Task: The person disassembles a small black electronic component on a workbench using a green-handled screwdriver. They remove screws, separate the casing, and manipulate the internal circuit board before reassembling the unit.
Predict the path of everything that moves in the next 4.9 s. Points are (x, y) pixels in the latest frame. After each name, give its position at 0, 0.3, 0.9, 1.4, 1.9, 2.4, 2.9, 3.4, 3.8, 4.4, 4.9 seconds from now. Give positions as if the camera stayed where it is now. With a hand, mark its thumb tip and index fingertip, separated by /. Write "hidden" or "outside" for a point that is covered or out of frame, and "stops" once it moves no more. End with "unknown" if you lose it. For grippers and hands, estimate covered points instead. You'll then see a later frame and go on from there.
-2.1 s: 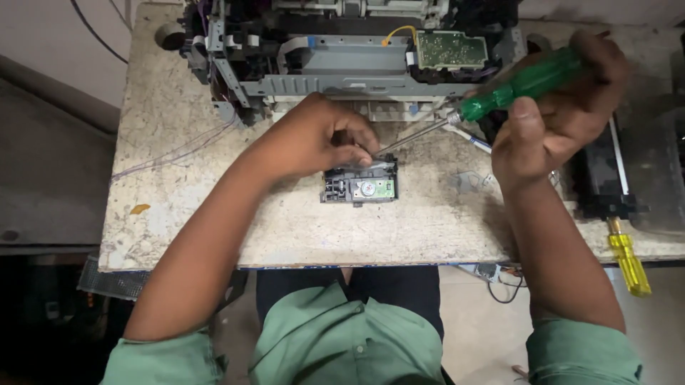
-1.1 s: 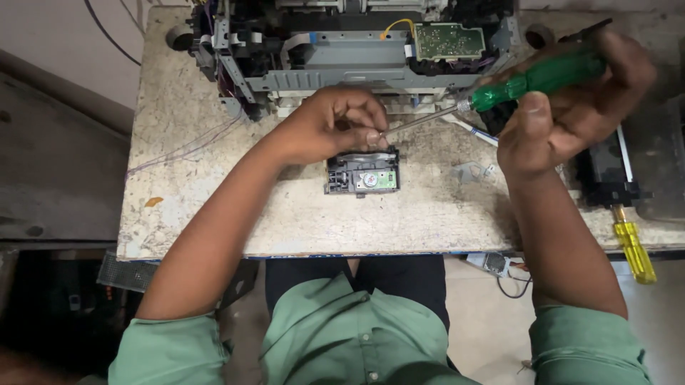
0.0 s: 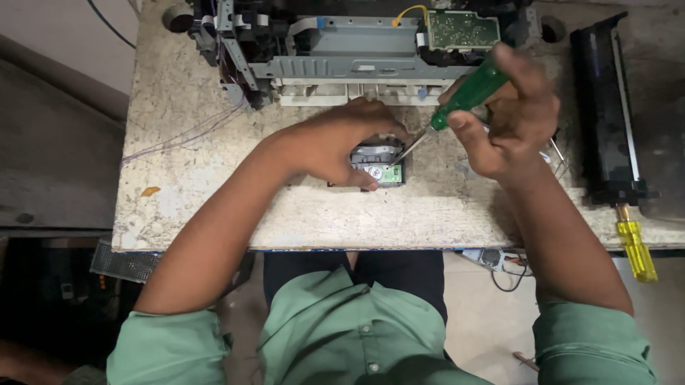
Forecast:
green-handled screwdriver: (458, 105) (447, 111) (442, 115) (434, 101) (424, 96) (447, 104) (428, 100) (422, 92) (418, 100) (393, 118) (386, 120)
small black scanner unit with green circuit board: (370, 167) (370, 167) (375, 159) (380, 148) (390, 146) (395, 147) (388, 143) (382, 139) (375, 142) (357, 157) (348, 160)
left hand: (367, 189)/(405, 138) (366, 192)/(403, 140) (369, 184)/(392, 146) (375, 175)/(393, 144) (386, 174)/(407, 142) (387, 175)/(413, 141) (381, 173)/(399, 141) (376, 169)/(397, 137) (368, 172)/(388, 141) (356, 185)/(378, 152) (348, 189)/(369, 155)
right hand: (451, 109)/(494, 48) (442, 116)/(475, 67) (429, 129)/(459, 84) (421, 121)/(448, 65) (417, 108)/(418, 64) (433, 126)/(448, 70) (418, 116)/(413, 69) (415, 109)/(421, 71) (410, 115)/(420, 71) (389, 134)/(384, 92) (377, 137)/(384, 85)

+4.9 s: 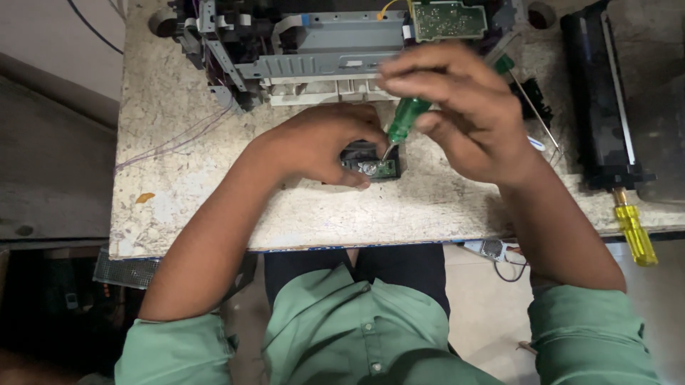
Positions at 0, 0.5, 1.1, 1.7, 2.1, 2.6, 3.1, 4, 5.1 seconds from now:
green-handled screwdriver: (405, 120) (395, 137) (379, 152) (365, 159) (370, 155) (356, 176) (356, 185) (359, 177) (354, 174)
small black scanner unit with green circuit board: (364, 160) (353, 177) (348, 186) (342, 191) (339, 192) (328, 204) (325, 207) (310, 221) (310, 221)
left hand: (362, 189)/(381, 154) (352, 206)/(371, 170) (345, 213)/(367, 176) (343, 218)/(361, 180) (339, 219)/(357, 183) (327, 228)/(347, 191) (324, 232)/(345, 195) (259, 167)/(271, 152) (228, 168)/(232, 163)
right hand: (395, 137)/(403, 86) (384, 141)/(387, 102) (372, 170)/(371, 123) (366, 160)/(347, 131) (358, 164)/(349, 121) (347, 180)/(342, 145) (334, 195)/(319, 159) (360, 164)/(367, 122) (346, 163)/(347, 142)

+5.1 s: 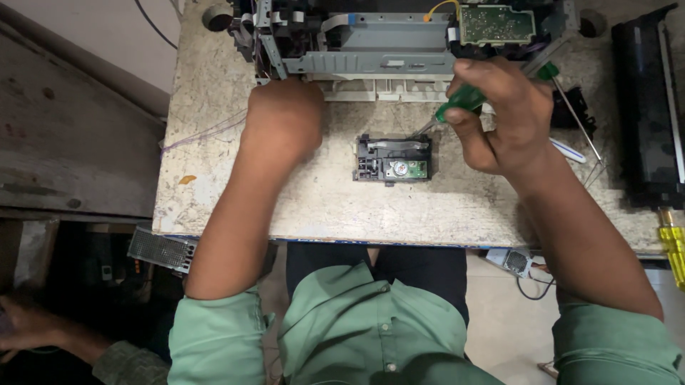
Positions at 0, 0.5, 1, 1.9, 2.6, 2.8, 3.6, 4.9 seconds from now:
green-handled screwdriver: (454, 107) (497, 98) (508, 106) (503, 94) (469, 129) (460, 135) (439, 141) (436, 147)
left hand: (301, 117)/(304, 115) (380, 131)/(380, 117) (402, 132)/(403, 115) (401, 135)/(409, 119) (364, 209)/(396, 133) (363, 204)/(400, 139) (366, 203)/(396, 149) (385, 183)/(410, 125)
right hand: (443, 98)/(456, 66) (510, 92)/(572, 51) (526, 106)/(593, 66) (517, 91)/(601, 41) (465, 126)/(510, 74) (454, 135)/(499, 86) (435, 140)/(451, 91) (415, 175)/(420, 127)

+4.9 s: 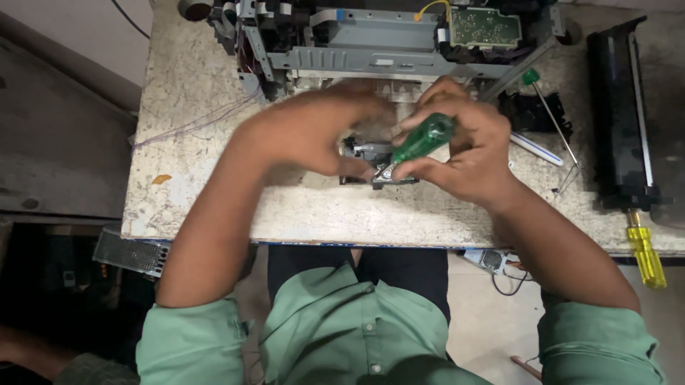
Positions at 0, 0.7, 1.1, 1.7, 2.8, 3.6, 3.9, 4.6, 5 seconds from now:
green-handled screwdriver: (417, 144) (397, 126) (406, 119) (414, 136) (407, 139) (399, 152) (392, 143) (388, 121) (391, 120)
small black scanner unit with green circuit board: (377, 163) (380, 172) (372, 167) (369, 169) (365, 173) (367, 170) (372, 165) (382, 156) (367, 162)
left hand: (366, 182)/(391, 123) (418, 154)/(433, 97) (401, 128)/(422, 99) (406, 122)/(436, 123) (404, 131)/(431, 141) (395, 114)/(418, 165) (378, 100)/(394, 167) (377, 96)/(406, 113) (371, 84)/(405, 135)
right hand: (396, 173)/(402, 124) (384, 158)/(385, 154) (388, 160)/(412, 151) (389, 175)/(389, 121) (388, 176)/(384, 117) (368, 185)/(368, 152) (369, 182)/(372, 146) (365, 172)/(370, 134) (373, 168)/(375, 116)

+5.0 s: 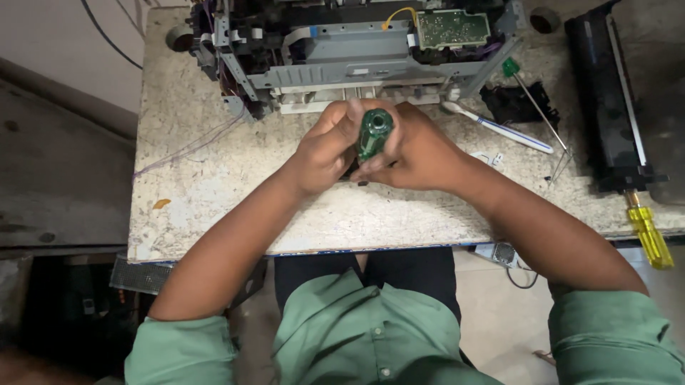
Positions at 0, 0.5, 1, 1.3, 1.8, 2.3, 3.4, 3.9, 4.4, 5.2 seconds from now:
green-handled screwdriver: (372, 136) (368, 120) (396, 130) (390, 139) (394, 138) (397, 144) (391, 137) (398, 123) (389, 127) (408, 139)
small black scanner unit with green circuit board: (359, 174) (373, 161) (373, 168) (371, 168) (373, 161) (376, 162) (378, 157) stops
left hand: (348, 105)/(388, 148) (396, 144)/(386, 79) (393, 168)/(404, 153) (384, 173)/(398, 154) (376, 176)/(383, 161) (374, 169)/(385, 162) (338, 147)/(368, 131) (338, 147)/(371, 133) (347, 142)/(372, 132) (354, 191)/(368, 139)
right hand: (366, 180)/(362, 129) (369, 186)/(367, 141) (413, 124)/(395, 80) (403, 148)/(395, 110) (400, 149)/(399, 105) (398, 150)/(397, 124) (389, 140)/(380, 112) (383, 142)/(377, 100) (386, 140)/(376, 104) (399, 161)/(410, 120)

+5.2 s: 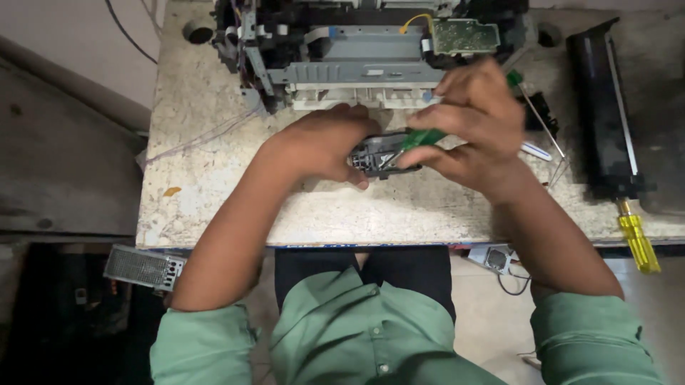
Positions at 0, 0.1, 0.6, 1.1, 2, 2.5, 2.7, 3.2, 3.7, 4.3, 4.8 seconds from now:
green-handled screwdriver: (417, 141) (415, 131) (424, 131) (430, 167) (430, 167) (430, 167) (430, 167) (430, 167) (435, 171) (472, 187) (428, 214)
small black scanner unit with green circuit board: (383, 155) (383, 155) (376, 167) (374, 178) (362, 189) (368, 186) (362, 188) (373, 183) (371, 185) (376, 183) (366, 183)
left hand: (360, 190)/(375, 140) (357, 190)/(375, 138) (339, 195)/(374, 142) (338, 209)/(371, 151) (339, 215)/(370, 154) (337, 216)/(368, 158) (337, 217)/(367, 159) (339, 215)/(366, 157) stops
right hand: (409, 162)/(422, 123) (409, 146)/(413, 106) (416, 138)/(410, 116) (393, 165)/(386, 155) (381, 196)/(364, 185) (380, 183)/(375, 175) (380, 192)/(378, 183) (470, 162)/(464, 149) (458, 200)/(463, 180) (573, 169)/(577, 168) (390, 197)/(386, 176)

